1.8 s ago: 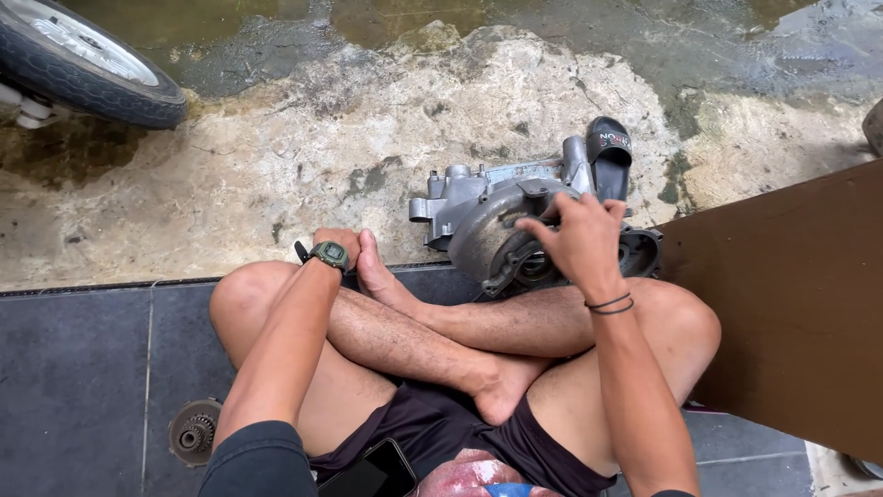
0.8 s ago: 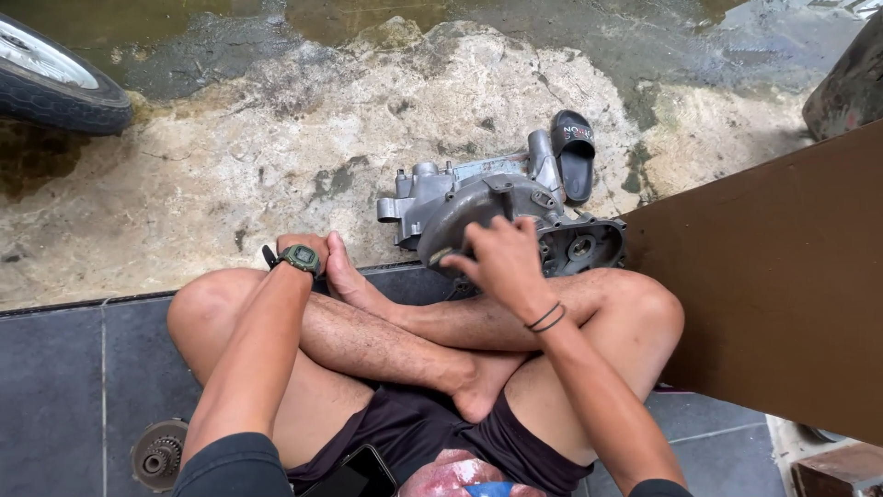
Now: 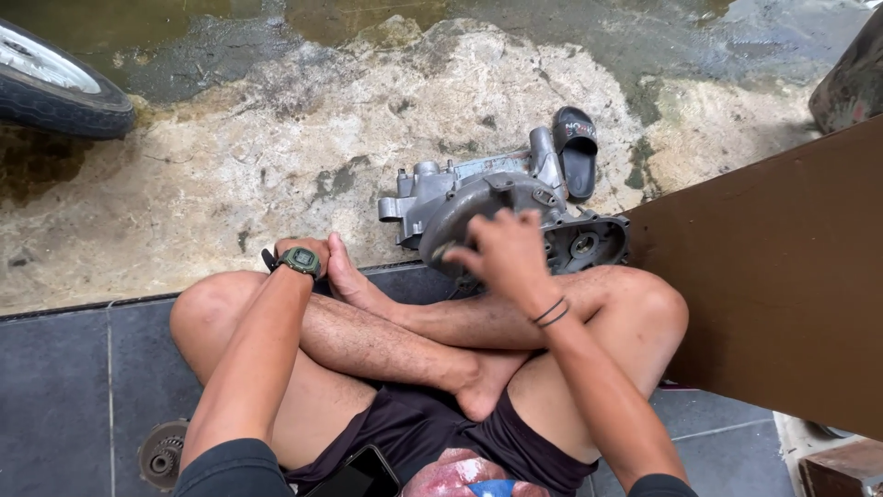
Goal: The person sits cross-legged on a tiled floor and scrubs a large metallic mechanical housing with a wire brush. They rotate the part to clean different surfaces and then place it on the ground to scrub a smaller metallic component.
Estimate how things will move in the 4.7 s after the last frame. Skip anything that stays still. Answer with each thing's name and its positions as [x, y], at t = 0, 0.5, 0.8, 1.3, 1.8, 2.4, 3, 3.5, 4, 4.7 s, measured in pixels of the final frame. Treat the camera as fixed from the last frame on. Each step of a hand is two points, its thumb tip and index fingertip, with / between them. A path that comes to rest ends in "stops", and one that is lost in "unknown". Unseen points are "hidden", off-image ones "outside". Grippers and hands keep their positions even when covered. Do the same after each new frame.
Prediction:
grey metal crankcase half with round housing: [502, 229] [502, 229] [502, 229] [502, 229] [502, 229] [502, 229] [502, 229] [502, 229] [502, 229] [526, 232]
black-handled wire brush: [453, 251] [484, 227] [487, 228] [476, 252] [462, 273] [468, 264] [484, 236] [488, 226] [568, 209] [603, 184]
left hand: [319, 252]/[317, 258] [322, 251]/[319, 257] [321, 251]/[320, 256] [322, 251]/[320, 257] [322, 251]/[320, 256] [323, 248]/[321, 255] [322, 247]/[322, 254] [322, 245]/[321, 253] [328, 224]/[322, 230] [500, 227]/[445, 154]
right hand: [450, 259]/[477, 245] [474, 237]/[503, 229] [473, 241]/[504, 229] [475, 263]/[501, 248] [465, 280]/[489, 263] [468, 272]/[492, 258] [472, 249]/[501, 235] [477, 239]/[510, 227] [541, 200]/[565, 213] [597, 175]/[598, 194]

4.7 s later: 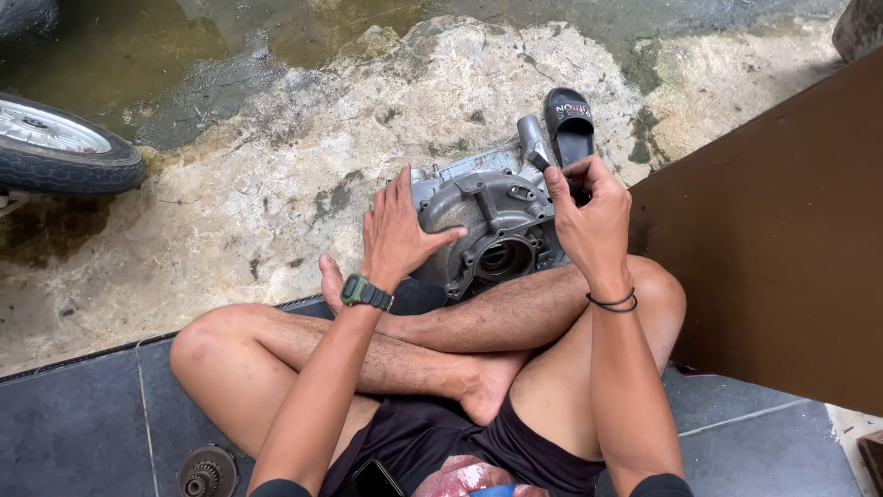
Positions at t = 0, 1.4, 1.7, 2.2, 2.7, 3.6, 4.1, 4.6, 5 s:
grey metal crankcase half with round housing: [497, 232] [485, 233] [485, 233] [487, 230] [477, 231] stops
black-handled wire brush: [559, 175] [480, 205] [474, 209] [419, 253] [437, 227] [438, 209] [411, 246] [441, 202] [438, 206]
left hand: [469, 230]/[406, 164] [296, 178]/[326, 229] [314, 178]/[326, 230] [386, 228]/[400, 239] [396, 231]/[410, 243] [397, 229]/[409, 241] [399, 230]/[411, 239] [397, 229]/[409, 241] [398, 229]/[408, 247]
right hand: [550, 167]/[557, 186] [479, 208]/[484, 206] [473, 208]/[481, 210] [421, 256]/[425, 244] [429, 235]/[436, 227] [427, 222]/[434, 215] [410, 247]/[414, 238] [430, 221]/[438, 210] [430, 217]/[437, 210]

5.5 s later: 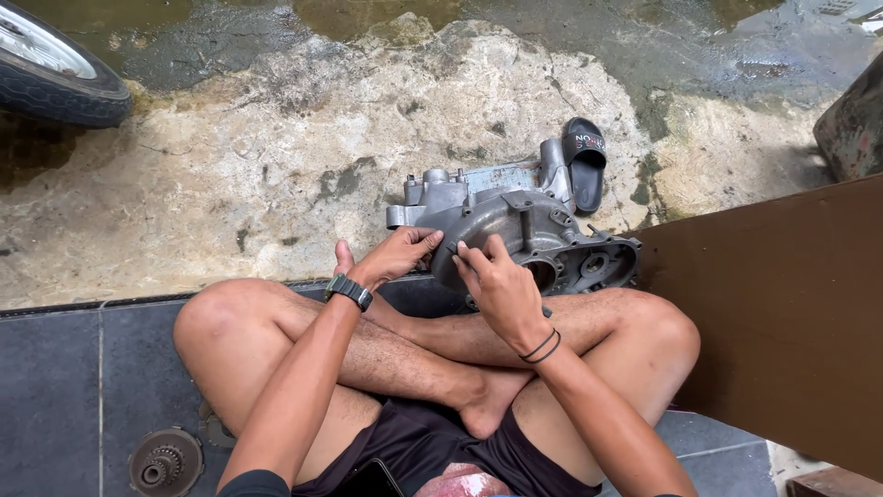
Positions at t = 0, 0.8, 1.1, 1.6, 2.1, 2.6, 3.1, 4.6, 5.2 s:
grey metal crankcase half with round housing: [516, 247] [516, 246] [516, 249] [518, 248] [516, 248] [513, 252] [513, 250] [514, 260] [543, 279]
black-handled wire brush: [459, 253] [478, 238] [458, 259] [493, 226] [484, 233] [545, 203] [544, 153] [546, 234] [587, 286]
left hand: [439, 231]/[443, 253] [437, 231]/[443, 253] [439, 232]/[441, 256] [438, 232]/[440, 256] [439, 229]/[442, 253] [435, 228]/[445, 252] [438, 231]/[444, 256] [481, 227]/[474, 229] [543, 296]/[508, 277]
right hand: [463, 253]/[467, 244] [469, 247]/[474, 239] [458, 258]/[461, 249] [480, 238]/[485, 231] [477, 242]/[483, 234] [489, 212]/[498, 210] [483, 190]/[493, 190] [552, 214]/[562, 210] [610, 245]/[612, 246]

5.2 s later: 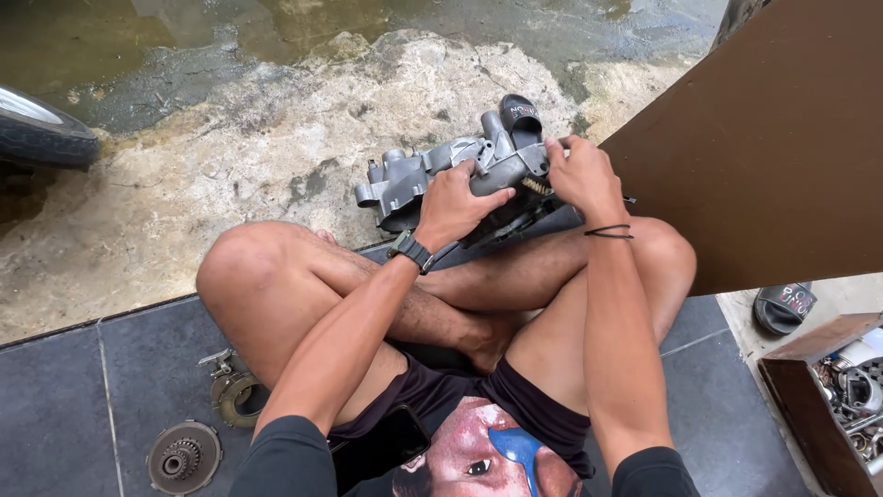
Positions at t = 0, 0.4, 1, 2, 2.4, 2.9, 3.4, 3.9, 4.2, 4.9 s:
grey metal crankcase half with round housing: [508, 191] [550, 124] [411, 137] [463, 201] [464, 204] [472, 193] [468, 214] [463, 196] [460, 188] [447, 173]
black-handled wire brush: [545, 188] [596, 169] [564, 213] hidden hidden hidden hidden hidden hidden hidden
silver crankcase half with tube mount: [428, 173] [428, 173] [428, 173] [428, 173] [428, 173] [428, 173] [445, 164] [439, 156] [438, 150] [432, 138]
left hand: [509, 190]/[478, 189] [519, 130]/[498, 147] [438, 98]/[427, 104] [501, 177]/[504, 190] [522, 201]/[524, 194] [400, 153]/[401, 131] [441, 184]/[435, 118] [448, 163]/[430, 136] [448, 155]/[430, 130] [442, 139]/[422, 115]
right hand: [554, 142]/[558, 152] [607, 152]/[603, 129] [459, 226]/[496, 146] [491, 194]/[511, 163] [501, 196]/[523, 160] [493, 197]/[522, 164] [498, 219]/[513, 188] [507, 189]/[507, 173] [496, 186]/[509, 161] [476, 171]/[497, 142]

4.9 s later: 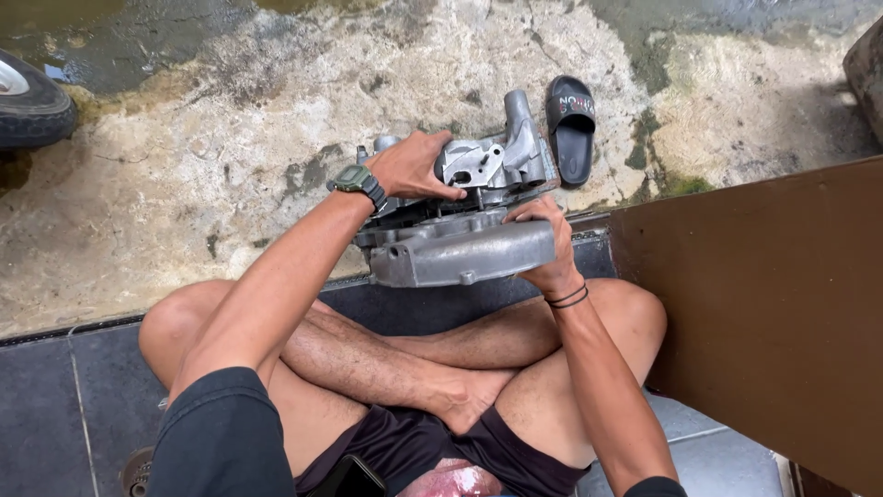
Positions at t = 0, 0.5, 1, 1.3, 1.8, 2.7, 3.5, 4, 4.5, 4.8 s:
grey metal crankcase half with round housing: [461, 248] [456, 248] [469, 281] [471, 292] [455, 237] [445, 246] [451, 247] [447, 243] [443, 241] [451, 232]
black-handled wire brush: hidden hidden hidden hidden hidden [607, 302] [530, 254] [557, 212] [509, 222] [522, 206]
silver crankcase half with tube mount: [459, 164] [458, 168] [450, 172] [449, 173] [448, 174] [443, 181] stops
left hand: [464, 189]/[445, 151] [466, 184]/[450, 142] [468, 193]/[454, 158] [463, 193]/[448, 160] [457, 192]/[447, 155] [415, 263]/[399, 246] [414, 259]/[409, 238] [413, 265]/[406, 241] [414, 267]/[405, 238] [427, 266]/[407, 235]
right hand: [495, 247]/[524, 217] [493, 249]/[518, 226] [518, 287]/[527, 260] [526, 280]/[526, 274] [496, 228]/[508, 198] [591, 262]/[596, 280] [543, 298]/[539, 259] [564, 203]/[577, 211] [499, 213]/[526, 225] [511, 202]/[541, 210]

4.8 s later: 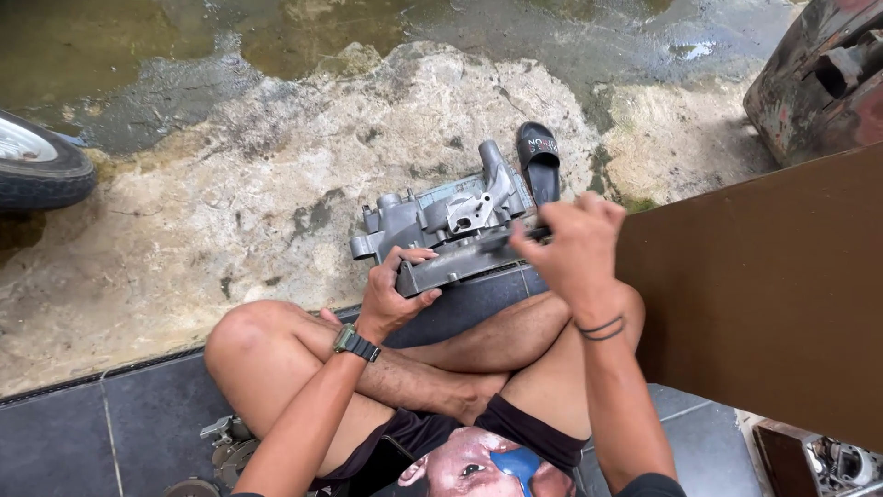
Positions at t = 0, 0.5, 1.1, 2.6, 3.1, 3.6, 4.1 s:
black-handled wire brush: [524, 235] [525, 242] [522, 243] [529, 232] [494, 234] [546, 204] [530, 207]
right hand: [515, 232]/[541, 237] [515, 233]/[533, 244] [518, 232]/[530, 244] [522, 228]/[541, 238] [486, 227]/[506, 233] [531, 203]/[551, 210] [513, 212]/[531, 217]

